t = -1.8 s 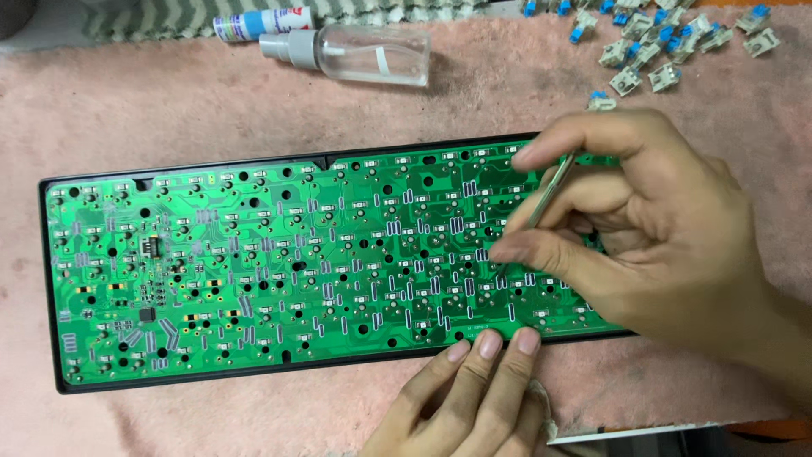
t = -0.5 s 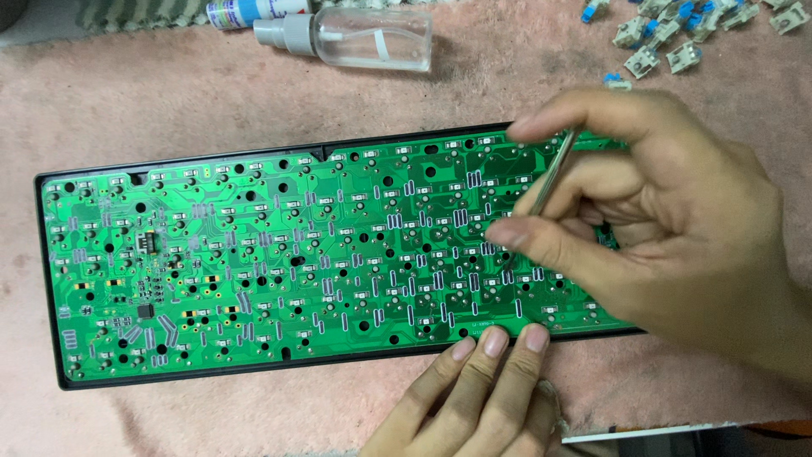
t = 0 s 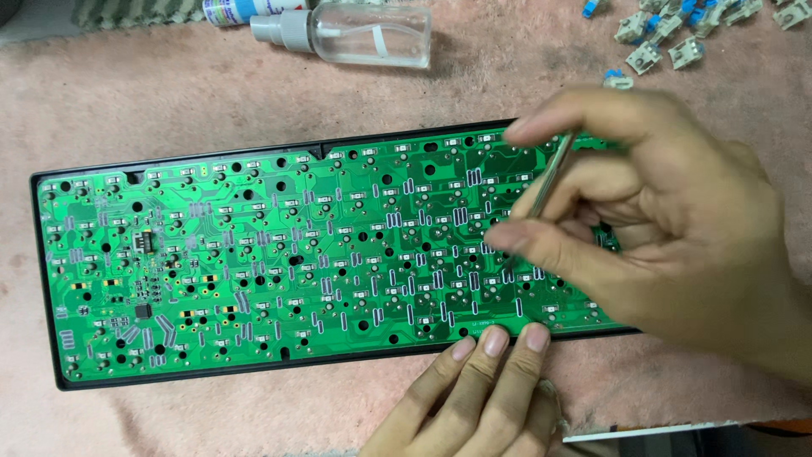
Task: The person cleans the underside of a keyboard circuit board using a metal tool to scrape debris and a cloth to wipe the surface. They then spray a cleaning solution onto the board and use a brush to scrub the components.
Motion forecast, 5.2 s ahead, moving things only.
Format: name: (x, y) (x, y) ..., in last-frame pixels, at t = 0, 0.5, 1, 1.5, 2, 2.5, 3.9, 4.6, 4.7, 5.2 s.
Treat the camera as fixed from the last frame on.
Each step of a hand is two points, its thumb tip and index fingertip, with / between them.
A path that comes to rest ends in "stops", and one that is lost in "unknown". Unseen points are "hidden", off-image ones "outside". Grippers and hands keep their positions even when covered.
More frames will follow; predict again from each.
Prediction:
thin metal screwdriver: (547, 188) (547, 189) (555, 187) (552, 186) (549, 199) (559, 237) (611, 167) (656, 145) (685, 129) (624, 181)
crumpled white wiping cloth: (553, 406) (554, 408) (554, 406) (556, 409) (556, 408) (558, 410) (524, 330) (540, 358) (554, 400) (601, 428)
left hand: (553, 412)/(548, 380) (553, 415)/(547, 380) (551, 409)/(547, 376) (552, 410)/(548, 380) (551, 410)/(549, 380) (552, 413)/(549, 378) (531, 360)/(513, 322) (545, 361)/(539, 343) (557, 389)/(557, 379) outside/(572, 417)
right hand: (499, 244)/(524, 138) (496, 248)/(521, 142) (509, 240)/(537, 132) (504, 243)/(529, 141) (502, 245)/(526, 145) (515, 270)/(534, 187) (560, 198)/(622, 78) (592, 194)/(652, 37) (616, 183)/outside (574, 223)/(635, 107)

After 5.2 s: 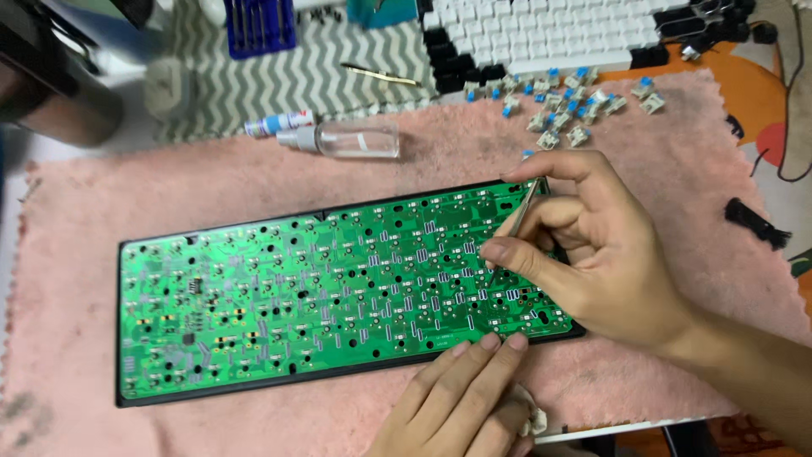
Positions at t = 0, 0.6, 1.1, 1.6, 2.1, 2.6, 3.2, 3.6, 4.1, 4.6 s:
thin metal screwdriver: (516, 228) (507, 237) (506, 236) (504, 240) (502, 243) (541, 230) (531, 239) stops
left hand: (533, 438)/(513, 412) (525, 417)/(516, 402) (524, 421)/(517, 405) (525, 423)/(514, 407) (530, 422)/(518, 404) (530, 431)/(519, 403) (530, 429)/(520, 398) stops
right hand: (490, 258)/(514, 183) (479, 264)/(505, 186) (479, 266)/(503, 188) (477, 267)/(500, 189) (476, 270)/(499, 192) (505, 261)/(539, 184) (504, 262)/(535, 186) (502, 263)/(528, 189) stops

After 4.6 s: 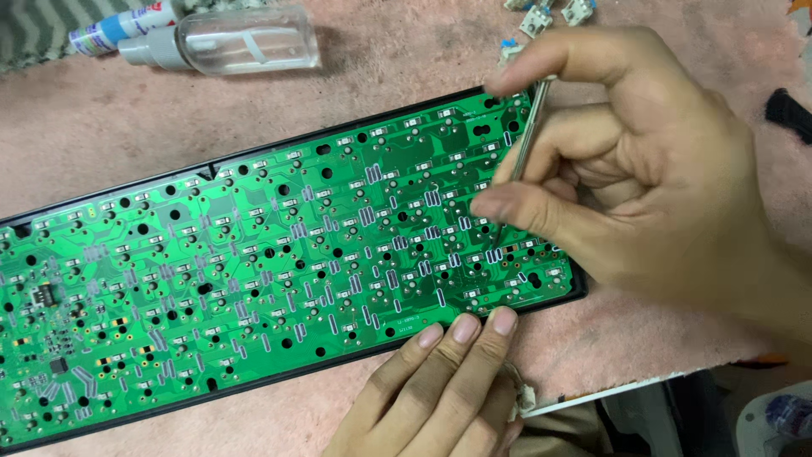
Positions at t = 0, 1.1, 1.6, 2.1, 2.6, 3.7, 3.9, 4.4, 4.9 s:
thin metal screwdriver: (519, 165) (518, 170) (523, 161) (626, 93) (714, 302) hidden hidden hidden hidden
crumpled white wiping cloth: (523, 395) (526, 400) (526, 397) (528, 399) (525, 400) (541, 414) stops
left hand: (523, 421)/(514, 377) (521, 419)/(507, 382) (526, 421)/(507, 382) (519, 428)/(506, 385) (521, 421)/(512, 383) (543, 454)/(525, 389) (537, 454)/(525, 386) (536, 447)/(530, 379) (536, 451)/(525, 385)
right hand: (480, 212)/(512, 91) (473, 214)/(491, 101) (476, 216)/(494, 101) (555, 173)/outside (668, 301)/(728, 300) (563, 310)/(542, 301) (558, 313)/(536, 297) (561, 302)/(536, 294) (564, 301)/(540, 293)

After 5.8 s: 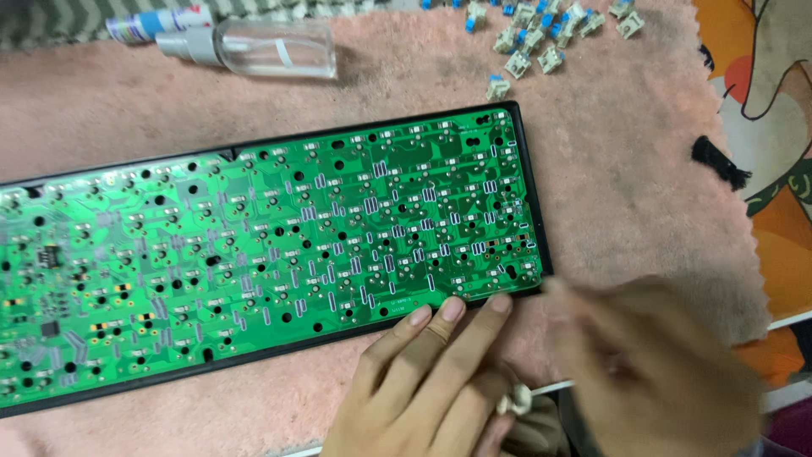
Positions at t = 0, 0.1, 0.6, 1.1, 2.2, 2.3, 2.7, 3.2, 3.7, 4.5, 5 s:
thin metal screwdriver: hidden (658, 296) (653, 304) (660, 303) (684, 417) (668, 420) (636, 428) (592, 403) (615, 242) (594, 240) (590, 239)
crumpled white wiping cloth: (515, 400) (515, 390) (502, 264) (519, 259) (575, 403) (573, 427) outside outside (586, 381) (581, 361) (577, 358)
left hand: (516, 429)/(503, 374) (514, 420)/(501, 375) (521, 317)/(495, 246) (514, 314)/(510, 243) (566, 430)/(576, 361) outside/(578, 389) outside outside/(509, 440) (544, 347)/(558, 358) (560, 348)/(554, 296) (556, 346)/(552, 283)
right hand: (581, 309)/(564, 275) (630, 286)/(620, 257) (624, 274)/(629, 267) (634, 281)/(638, 267) (631, 389)/(644, 373) (614, 398)/(624, 379) (569, 412)/(570, 398) (550, 399)/(546, 392) (577, 246)/(574, 251) (568, 245)/(556, 253) (569, 242)/(561, 250)

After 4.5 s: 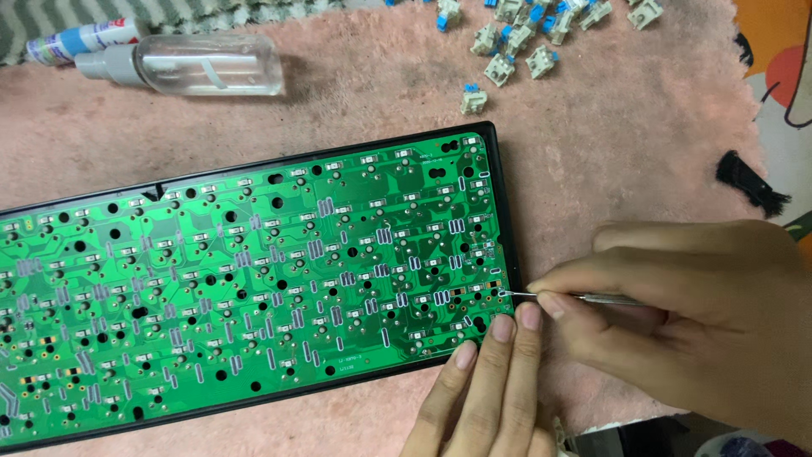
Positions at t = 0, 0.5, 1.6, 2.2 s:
thin metal screwdriver: (584, 297) (579, 295) (667, 335) (694, 345)
crumpled white wiping cloth: (562, 439) (557, 436) (543, 389) (527, 392)
left hand: (536, 426)/(540, 347) (532, 422)/(538, 334) (519, 358)/(539, 335) (529, 410)/(507, 402)
right hand: (553, 300)/(537, 308) (554, 298)/(544, 305) (615, 341)/(606, 336) (665, 353)/(647, 327)

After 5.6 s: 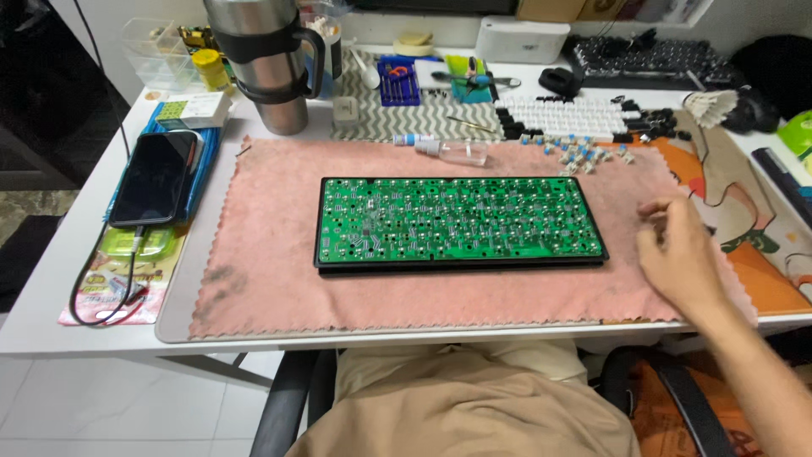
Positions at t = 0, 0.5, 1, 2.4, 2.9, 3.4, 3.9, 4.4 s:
green keyboard circuit board in black frame: (457, 220) (457, 220) (457, 220) (459, 203) (471, 195) (469, 185) (508, 195) (507, 196)
small clear spray bottle: (454, 152) (454, 152) (454, 152) (644, 261) (676, 235) (651, 247) (529, 245) (585, 221)
right hand: (650, 234)/(646, 219) (502, 130)/(496, 125) (426, 116)/(427, 115) (657, 235)/(634, 223) (719, 205)/(691, 188) (658, 240)/(675, 178) (502, 262)/(526, 192) (564, 227)/(595, 174)

